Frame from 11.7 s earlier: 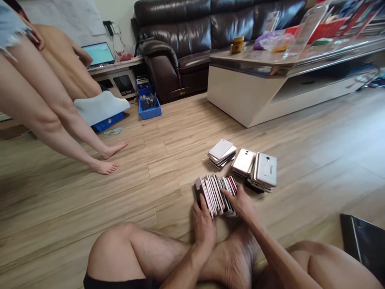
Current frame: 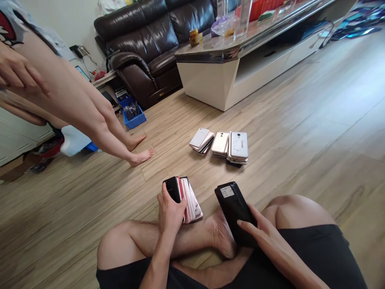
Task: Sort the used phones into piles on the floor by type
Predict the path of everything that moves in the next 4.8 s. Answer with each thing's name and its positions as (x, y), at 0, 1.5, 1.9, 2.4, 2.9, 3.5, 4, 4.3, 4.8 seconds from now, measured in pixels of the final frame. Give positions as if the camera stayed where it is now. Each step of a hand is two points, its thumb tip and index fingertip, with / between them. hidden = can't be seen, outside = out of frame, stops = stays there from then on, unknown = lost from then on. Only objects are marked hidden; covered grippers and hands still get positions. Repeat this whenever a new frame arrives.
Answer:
stack of black, red and white phones: (175, 195) (168, 200) (162, 203) (179, 228) (201, 246) (203, 247) (208, 252) stops
stack of rose-gold phones: (192, 201) (179, 200) stops
stack of black phone screens: (236, 212) (215, 217) (224, 210) (230, 228) (241, 237) (238, 240) (240, 241) (239, 244) (235, 252)
left hand: (182, 197)/(163, 183) (173, 198)/(160, 183) (163, 201)/(159, 187) (166, 228)/(184, 209) (191, 242)/(214, 238) (200, 243)/(216, 240) (206, 247)/(211, 228) (206, 246)/(215, 238) (209, 243)/(214, 231)
right hand: (237, 217)/(234, 200) (228, 237)/(219, 209) (232, 227)/(223, 206) (234, 230)/(225, 215) (245, 240)/(232, 222) (248, 242)/(235, 222) (250, 243)/(237, 224) (254, 237)/(242, 223) (248, 249)/(239, 226)

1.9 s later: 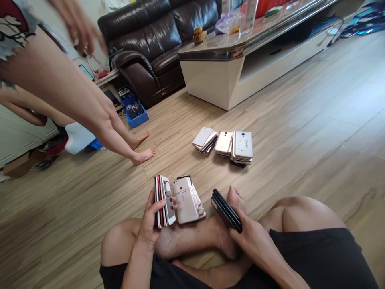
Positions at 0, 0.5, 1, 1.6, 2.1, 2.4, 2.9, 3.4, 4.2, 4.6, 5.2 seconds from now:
stack of black, red and white phones: (164, 201) (182, 228) (204, 246) (207, 247) (212, 253) (211, 252) (209, 252) (212, 257) (210, 258) stops
stack of black phone screens: (227, 210) (234, 229) (246, 238) (243, 241) (245, 242) (244, 245) (240, 253) (242, 259) (244, 260) (245, 262) (242, 264)
black phone screen with red sticker: hidden hidden hidden hidden hidden hidden (248, 221) (253, 226) (264, 229) stops
left hand: (166, 199)/(161, 185) (169, 227)/(187, 208) (194, 242)/(217, 238) (203, 243)/(219, 240) (210, 248)/(215, 228) (210, 247)/(218, 238) (212, 243)/(217, 232) (219, 250)/(236, 250) (213, 247)/(229, 252) stops
right hand: (236, 228)/(226, 206) (238, 231)/(229, 216) (251, 241)/(236, 223) (253, 244)/(239, 223) (255, 245)/(241, 225) (259, 239)/(247, 224) (254, 251)/(243, 227) (255, 261)/(246, 232) (257, 251)/(256, 233) (265, 249)/(259, 230) (265, 248)/(258, 228)

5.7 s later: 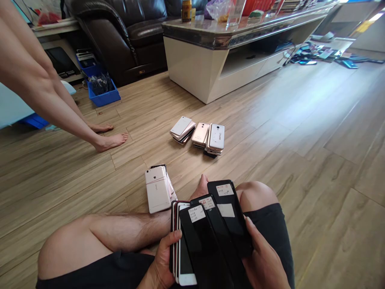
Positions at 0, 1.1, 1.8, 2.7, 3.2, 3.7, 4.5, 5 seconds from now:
stack of black, red and white phones: (180, 242) (182, 245) (181, 244) (185, 235) (184, 235) (186, 234) (187, 234) (191, 233)
stack of black phone screens: (207, 242) (207, 245) (208, 247) (211, 236) (211, 238) (211, 237) (208, 227) (208, 227)
black phone screen with red sticker: (229, 214) (227, 219) (236, 219) (226, 213) (222, 218) (223, 217) (228, 228) (233, 225)
left hand: (183, 231)/(195, 234) (186, 234)/(203, 234) (185, 236)/(197, 235) (192, 226)/(197, 222) (192, 225)/(194, 220) (192, 226)/(193, 219) (194, 226)/(193, 215) (200, 227)/(185, 201)
right hand: (245, 215)/(223, 212) (230, 231)/(218, 217) (233, 240)/(223, 220) (223, 215)/(222, 218) (226, 208)/(227, 221) (226, 216)/(224, 217) (228, 213)/(223, 217) (239, 220)/(228, 204)

